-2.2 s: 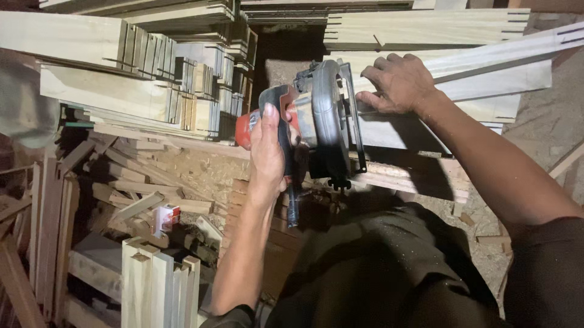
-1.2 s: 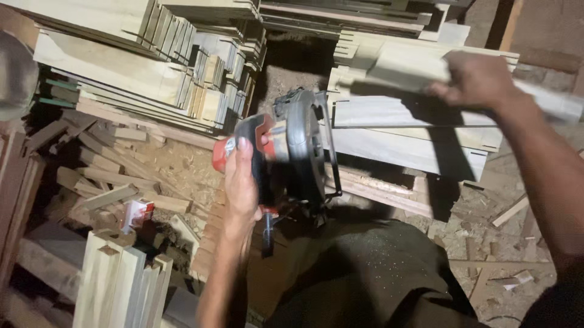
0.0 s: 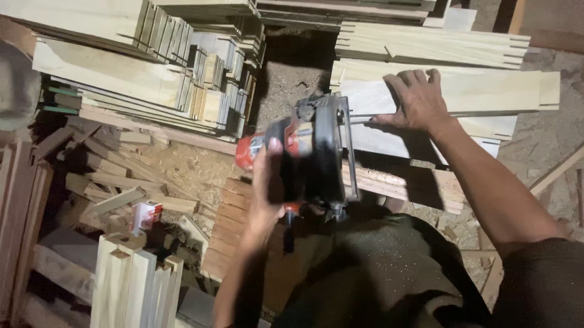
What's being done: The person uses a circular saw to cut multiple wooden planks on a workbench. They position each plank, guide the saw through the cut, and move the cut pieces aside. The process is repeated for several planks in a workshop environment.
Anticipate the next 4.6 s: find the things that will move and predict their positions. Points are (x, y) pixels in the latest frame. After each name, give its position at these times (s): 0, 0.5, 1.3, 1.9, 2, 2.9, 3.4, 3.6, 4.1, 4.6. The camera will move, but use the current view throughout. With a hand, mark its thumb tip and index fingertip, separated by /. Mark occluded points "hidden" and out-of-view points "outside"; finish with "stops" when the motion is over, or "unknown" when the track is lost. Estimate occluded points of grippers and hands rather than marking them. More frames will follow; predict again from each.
red and grey circular saw: (303, 153) (332, 141) (337, 130) (338, 127) (337, 127) (337, 119) (339, 113) (340, 111) (340, 103) (342, 95)
pale wooden plank: (452, 93) (460, 95) (463, 96) (465, 96) stops
left hand: (272, 141)/(296, 127) (305, 124)/(324, 114) (308, 113)/(324, 124) (309, 109)/(325, 122) (307, 109)/(324, 120) (309, 100)/(322, 118) (309, 93)/(321, 114) (309, 88)/(324, 110) (311, 80)/(325, 101) (311, 70)/(325, 92)

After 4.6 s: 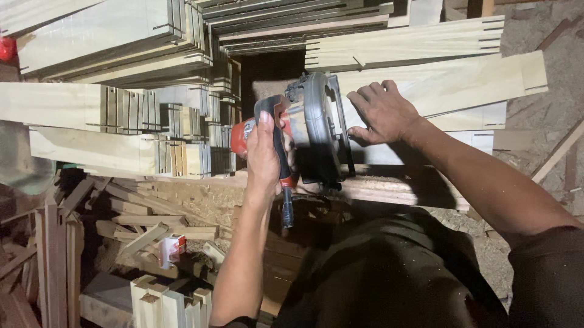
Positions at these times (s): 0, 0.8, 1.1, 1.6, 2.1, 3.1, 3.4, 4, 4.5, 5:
red and grey circular saw: (299, 129) (297, 117) (294, 106) (271, 145) (248, 204) (252, 214) (254, 218) (258, 213) (258, 215) (260, 219)
pale wooden plank: (438, 90) (438, 91) (437, 91) (428, 97) (422, 98) (423, 105) (434, 108) (415, 134) (427, 143) (449, 98)
small square wood offcut: hidden hidden hidden (338, 119) (324, 116) (351, 49) stops
left hand: (260, 116)/(282, 129) (257, 98)/(281, 114) (256, 83)/(276, 101) (226, 133)/(253, 136) (207, 197)/(236, 190) (215, 215)/(242, 193) (218, 217)/(245, 193) (221, 204)/(250, 210) (220, 209)/(251, 188) (223, 208)/(253, 190)
right hand: (349, 131)/(352, 96) (351, 132)/(354, 97) (353, 131)/(355, 95) (353, 122)/(347, 97) (337, 129)/(327, 97) (332, 120)/(337, 73) (376, 141)/(377, 89) (387, 151)/(396, 106) (382, 173)/(388, 107) (388, 127)/(385, 94)

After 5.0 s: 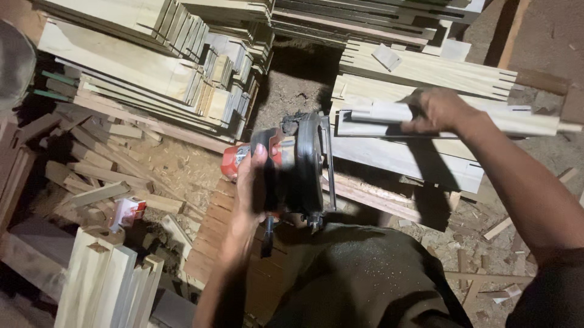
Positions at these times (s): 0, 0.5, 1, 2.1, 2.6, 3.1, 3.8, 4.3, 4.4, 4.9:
red and grey circular saw: (287, 166) (297, 158) (329, 139) (343, 128) (344, 126) (343, 122) (347, 113) (347, 108) (348, 107) (348, 103)
pale wooden plank: (461, 118) (446, 105) (452, 105) (457, 110) stops
left hand: (259, 142)/(285, 138) (270, 141)/(294, 129) (303, 121)/(325, 119) (318, 110)/(332, 118) (319, 107)/(332, 121) (316, 102)/(328, 120) (321, 91)/(330, 113) (322, 86)/(329, 111) (322, 85)/(330, 108) (323, 80)/(331, 100)
right hand: (402, 132)/(404, 105) (378, 112)/(379, 82) (375, 120)/(382, 88) (374, 129)/(380, 95) stops

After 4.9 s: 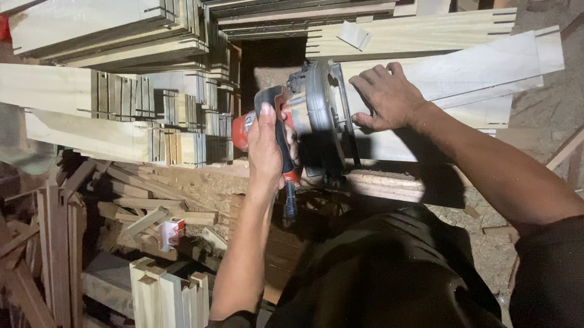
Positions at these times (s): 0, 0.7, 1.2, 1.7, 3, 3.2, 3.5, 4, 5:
red and grey circular saw: (299, 119) (297, 113) (299, 106) (299, 99) (236, 192) (235, 206) (236, 215) (237, 216) (252, 216)
pale wooden plank: (445, 76) (445, 79) (447, 77) (445, 78) (432, 85) (432, 90) (427, 88) (419, 141) (419, 99)
small square wood offcut: hidden hidden hidden hidden (329, 106) (348, 65) (334, 70) stops
left hand: (262, 106)/(283, 119) (259, 97)/(282, 113) (262, 88)/(283, 104) (259, 81)/(278, 99) (196, 189)/(219, 176) (198, 205)/(220, 186) (205, 215)/(222, 194) (203, 212)/(224, 190) (214, 210)/(234, 193)
right hand: (355, 118)/(356, 81) (355, 119)/(356, 82) (358, 119)/(356, 81) (359, 120)/(357, 82) (332, 127)/(329, 82) (334, 87)/(353, 45) (373, 119)/(376, 56) (420, 179)/(445, 124) (405, 132)/(408, 72)

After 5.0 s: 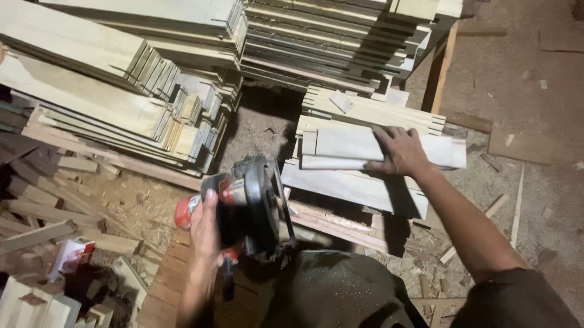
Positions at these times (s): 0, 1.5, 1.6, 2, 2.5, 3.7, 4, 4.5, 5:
red and grey circular saw: (241, 210) (230, 220) (229, 221) (232, 220) (237, 223) (296, 195) (296, 196) (275, 201) (272, 205)
pale wooden plank: (383, 147) hidden outside outside outside hidden hidden hidden hidden
grey-white slotted wooden plank: (351, 164) (351, 164) (351, 164) (351, 164) (351, 164) (406, 154) (417, 145) (414, 162) (398, 161)
left hand: (208, 193)/(225, 186) (199, 211)/(215, 204) (198, 212)/(214, 208) (204, 214)/(214, 216) (209, 211)/(224, 219) (284, 201)/(275, 178) (267, 188)/(282, 176) (241, 193)/(261, 194) (241, 196)/(260, 185)

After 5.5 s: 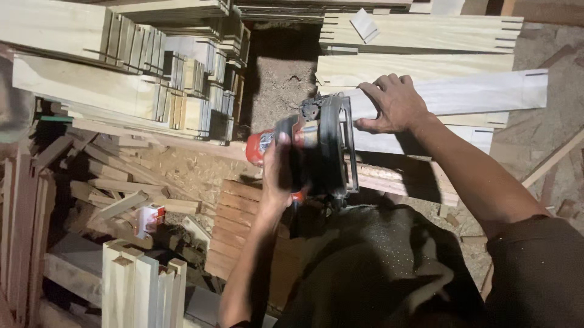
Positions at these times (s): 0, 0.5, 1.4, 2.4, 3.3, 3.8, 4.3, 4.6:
red and grey circular saw: (308, 148) (317, 139) (318, 138) (316, 134) (317, 125) (317, 121) (317, 117) (317, 115)
left hand: (280, 140)/(300, 134) (290, 130)/(309, 129) (293, 126)/(310, 131) (292, 121)/(308, 113) (291, 109)/(309, 106) (292, 103)/(307, 99) (292, 98)/(307, 96) (291, 96)/(304, 94)

